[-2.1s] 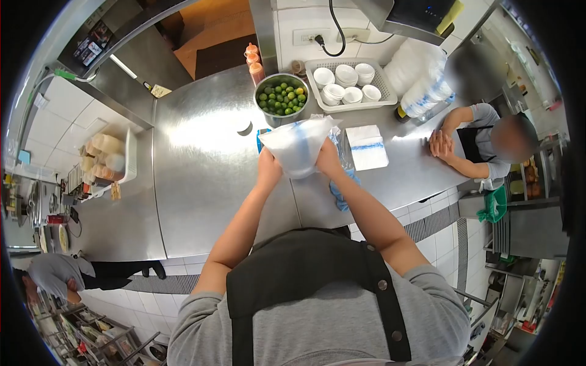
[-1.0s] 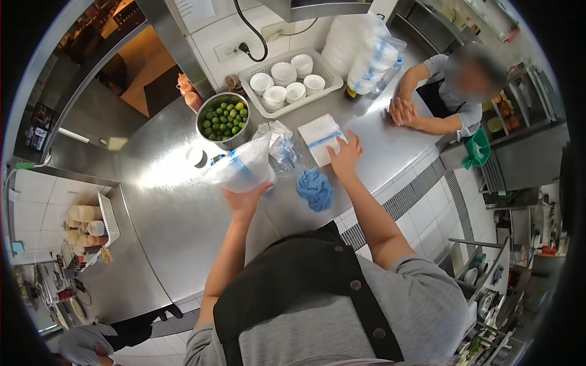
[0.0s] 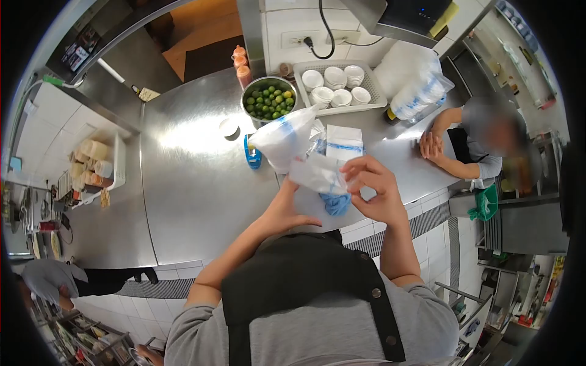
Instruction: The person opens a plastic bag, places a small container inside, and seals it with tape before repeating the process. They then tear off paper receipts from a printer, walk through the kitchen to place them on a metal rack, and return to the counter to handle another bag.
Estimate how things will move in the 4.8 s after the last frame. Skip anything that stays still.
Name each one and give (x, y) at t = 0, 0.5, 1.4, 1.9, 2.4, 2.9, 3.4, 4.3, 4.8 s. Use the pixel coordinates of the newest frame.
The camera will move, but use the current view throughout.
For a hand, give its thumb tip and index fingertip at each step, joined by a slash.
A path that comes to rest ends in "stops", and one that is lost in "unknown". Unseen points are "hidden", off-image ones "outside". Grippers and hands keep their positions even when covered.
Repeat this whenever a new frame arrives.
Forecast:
clear plastic bag with blue stripe: (319, 174) (315, 215) (299, 205) (271, 210) (300, 192) (302, 206) (307, 212) (302, 190) (298, 164)
clear plastic bag with blue stripe: hidden hidden hidden hidden (236, 200) hidden hidden hidden (264, 186)
left hand: (319, 220)/(303, 165) (314, 203)/(310, 174) (270, 198)/(262, 199) (263, 182)/(260, 187) (222, 164)/(211, 162) (276, 223)/(279, 209) (299, 239)/(296, 219) (274, 192)/(269, 200) (257, 133)/(257, 134)
right hand: (353, 194)/(354, 190) (327, 203)/(325, 192) (326, 177)/(334, 174) (280, 234)/(281, 210) (333, 190)/(329, 185) (338, 213)/(333, 216) (332, 213)/(325, 214) (331, 179)/(334, 176) (297, 109)/(302, 109)

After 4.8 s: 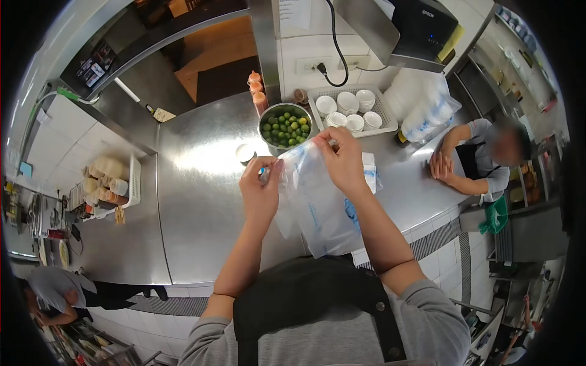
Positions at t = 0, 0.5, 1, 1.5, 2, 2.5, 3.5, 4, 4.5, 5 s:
clear plastic bag with blue stripe: (320, 197) (308, 164) (303, 156) (306, 167) (307, 166) (307, 166) (307, 166) (307, 166) hidden hidden
clear plastic bag with blue stripe: (286, 215) (306, 213) (301, 212) (296, 211) (305, 253) (363, 252) (355, 246) (325, 227) (312, 189) (303, 165)
left hand: (278, 163)/(279, 164) (287, 174)/(287, 168) (304, 174)/(286, 156) (296, 187)/(289, 180) (297, 234)/(298, 239) (294, 264)/(350, 167) (334, 260)/(340, 260) (293, 197)/(298, 194) (290, 149)/(289, 151) (284, 167)/(284, 165)
right hand: (316, 140)/(321, 141) (318, 173)/(316, 162) (316, 165)/(319, 144) (306, 200)/(318, 171) (342, 220)/(344, 213) (375, 238)/(376, 194) (344, 215)/(344, 204) (341, 189)/(343, 189) (326, 149)/(324, 148) (323, 166)/(319, 160)

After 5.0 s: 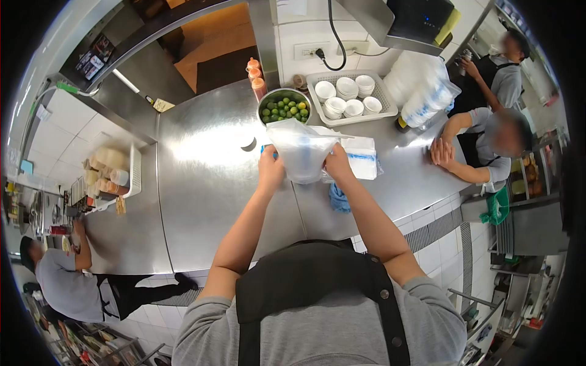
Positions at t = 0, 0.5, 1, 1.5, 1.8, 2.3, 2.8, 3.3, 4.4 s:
clear plastic bag with blue stripe: hidden (358, 157) (358, 157) (358, 157) (355, 155) (356, 160) (333, 190) (319, 181) (317, 205)
left hand: (283, 150)/(283, 148) (276, 149)/(285, 133) (279, 170)/(286, 149) (281, 203)/(294, 195) (282, 206)/(294, 201) (336, 211)/(309, 165) (322, 166)/(320, 158) (303, 173)/(297, 164) (294, 186)/(294, 188)
right hand: (322, 149)/(319, 143) (295, 172)/(309, 143) (308, 187)/(326, 154) (361, 169)/(366, 162) (362, 160)/(362, 156) (368, 178)/(359, 175) (396, 185)/(372, 141) (354, 184)/(348, 166) (341, 183)/(343, 184)

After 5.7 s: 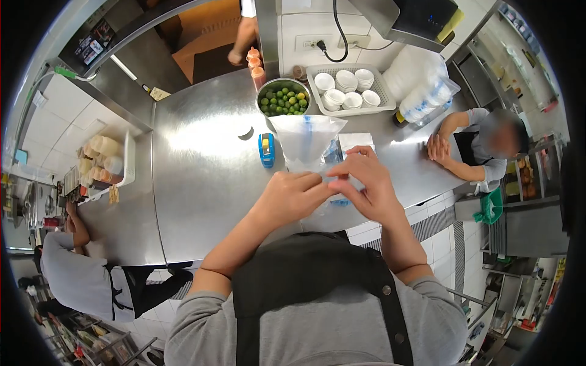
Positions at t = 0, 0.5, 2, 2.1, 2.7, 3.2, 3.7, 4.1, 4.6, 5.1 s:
container covered with layered plastic bags: (305, 142) (305, 142) hidden hidden (303, 129) (305, 123) (302, 137) (314, 134) stops
clear plastic bag with blue stripe: (328, 209) (323, 187) (297, 144) (296, 150) (304, 116) (306, 113) (303, 133) (314, 129) stops
clear plastic bag with blue stripe: hidden hidden hidden hidden (295, 178) (300, 172) (297, 194) (297, 222) (323, 185) (333, 191)
left hand: (326, 193)/(324, 190) (317, 187)/(312, 182) (280, 113)/(285, 119) (281, 124)/(287, 126) (283, 141)/(280, 123) (296, 146)/(290, 134) (293, 154)/(288, 143) (291, 201)/(293, 204) (290, 150)/(302, 147) (325, 178)/(325, 172)
right hand: (329, 188)/(341, 183) (320, 199)/(317, 173) (318, 124)/(317, 130) (317, 130)/(316, 133) (323, 148)/(327, 130) (294, 166)/(307, 139) (292, 170)/(310, 142) (322, 195)/(334, 174) (335, 181)/(341, 171) (343, 173)/(338, 175)

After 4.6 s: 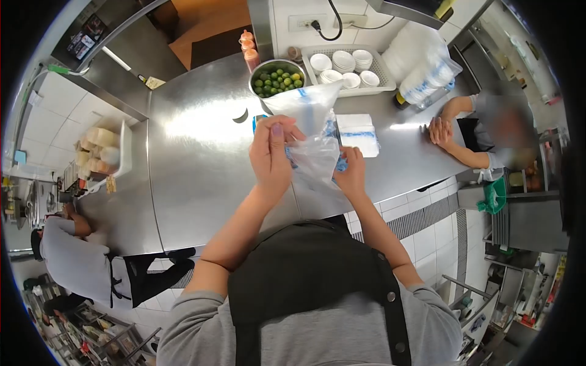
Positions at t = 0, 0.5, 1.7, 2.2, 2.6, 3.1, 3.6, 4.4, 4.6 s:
clear plastic bag with blue stripe: (314, 163) (354, 192) (321, 118) (316, 101) (306, 104) (305, 79) (307, 93) (308, 100) (308, 100)
left hand: (276, 126)/(290, 122) (315, 154)/(314, 148) (280, 114)/(282, 114) (278, 94)/(281, 98) (284, 121)/(285, 122) (278, 105)/(288, 98) (294, 128)/(292, 114) (291, 172)/(291, 175) (312, 174)/(311, 174)
right hand: (331, 162)/(338, 151) (335, 150)/(330, 152) (334, 99)/(338, 100) (321, 88)/(318, 94) (320, 120)/(319, 115) (291, 137)/(313, 104) (295, 142)/(313, 118) (357, 135)/(357, 131) (363, 120)/(365, 115)

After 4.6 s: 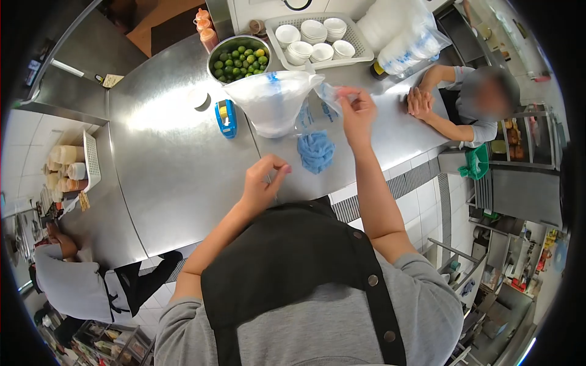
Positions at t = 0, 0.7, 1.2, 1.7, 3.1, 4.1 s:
clear plastic bag with blue stripe: (328, 99) (278, 149) (272, 134) (281, 150) (276, 170) (291, 187)
left hand: (286, 167)/(285, 168) (271, 127)/(263, 118) (262, 142)/(234, 126) (255, 147)/(252, 140) (246, 159)/(244, 144) (258, 182)/(253, 190)
right hand: (340, 99)/(342, 93) (316, 141)/(315, 118) (301, 144)/(304, 140) (328, 113)/(336, 120) (308, 171)/(315, 163) (312, 139)/(324, 137)

